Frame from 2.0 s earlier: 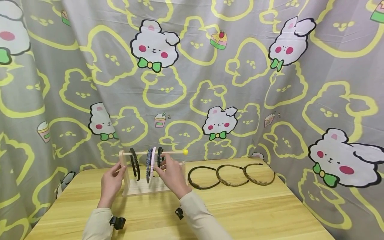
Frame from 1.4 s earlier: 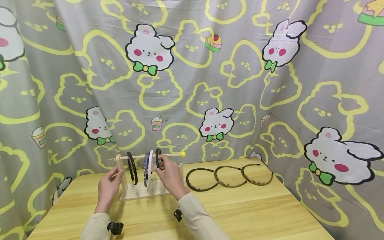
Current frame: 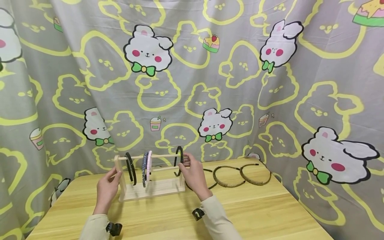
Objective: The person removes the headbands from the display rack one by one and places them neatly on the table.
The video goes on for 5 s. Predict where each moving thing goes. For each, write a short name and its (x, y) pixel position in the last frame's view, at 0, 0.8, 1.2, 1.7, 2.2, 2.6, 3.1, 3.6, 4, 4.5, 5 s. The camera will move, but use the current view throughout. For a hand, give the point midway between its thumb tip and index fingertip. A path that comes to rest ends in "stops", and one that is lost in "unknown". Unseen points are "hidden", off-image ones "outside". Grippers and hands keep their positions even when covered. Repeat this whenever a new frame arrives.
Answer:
black toothed headband: (179, 160) (185, 161) (187, 159) (190, 156) (202, 155) (221, 160) (251, 172) (265, 181) (270, 186) (273, 190) (273, 195)
right hand: (180, 159) (189, 158) (193, 157) (198, 154) (208, 154) (223, 163) (245, 180) (261, 190) (266, 195) (268, 199) (269, 205)

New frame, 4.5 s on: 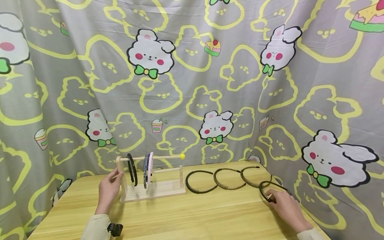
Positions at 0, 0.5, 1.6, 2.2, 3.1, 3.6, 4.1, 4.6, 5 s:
black toothed headband: (273, 192) (272, 197) (273, 201) stops
right hand: (268, 202) (269, 208) (272, 214) (264, 201) (226, 175) (198, 167) (175, 164) (155, 162) (148, 164)

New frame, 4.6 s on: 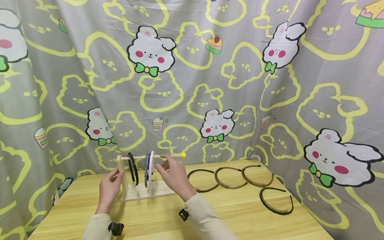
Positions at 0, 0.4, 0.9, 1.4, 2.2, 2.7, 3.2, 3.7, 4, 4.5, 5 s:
pale pink headband: (151, 166) (151, 165) (151, 164) (153, 165) (161, 164) (169, 164) (177, 164) (183, 162) (185, 162) (188, 161) (189, 159)
right hand: (156, 161) (149, 163) (149, 164) (151, 163) (161, 163) (171, 163) (180, 161) (188, 159) (190, 158) (193, 158) (195, 156)

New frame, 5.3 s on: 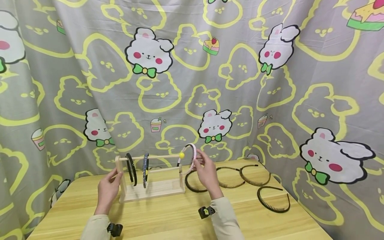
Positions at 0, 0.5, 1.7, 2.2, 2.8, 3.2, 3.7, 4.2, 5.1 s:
pale pink headband: (188, 159) (189, 155) (208, 164) (218, 171) (230, 183) (234, 192) (239, 198) stops
right hand: (195, 155) (196, 153) (210, 164) (218, 176) (227, 194) (234, 202) (237, 211) (237, 213) (231, 209)

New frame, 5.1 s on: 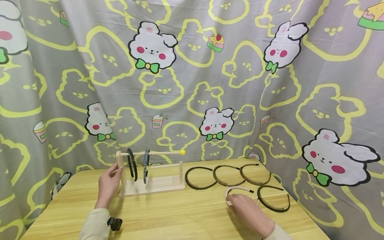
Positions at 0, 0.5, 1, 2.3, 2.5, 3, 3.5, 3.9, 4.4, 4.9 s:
blue patterned headband: (146, 166) (146, 166) (146, 166) (146, 166) (146, 165) (146, 165) (147, 165) (154, 165) (163, 162) (171, 159)
right hand: (231, 207) (206, 189) (182, 176) (146, 159) (144, 160) (143, 160) (145, 162) (151, 161) (164, 159) (173, 158)

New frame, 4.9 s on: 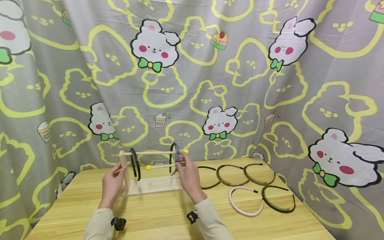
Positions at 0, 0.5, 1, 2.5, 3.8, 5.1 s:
blue patterned headband: (175, 159) (181, 157) (189, 154) (200, 149) (208, 175) (208, 202)
right hand: (176, 158) (184, 157) (193, 154) (207, 151) (210, 187) (207, 217)

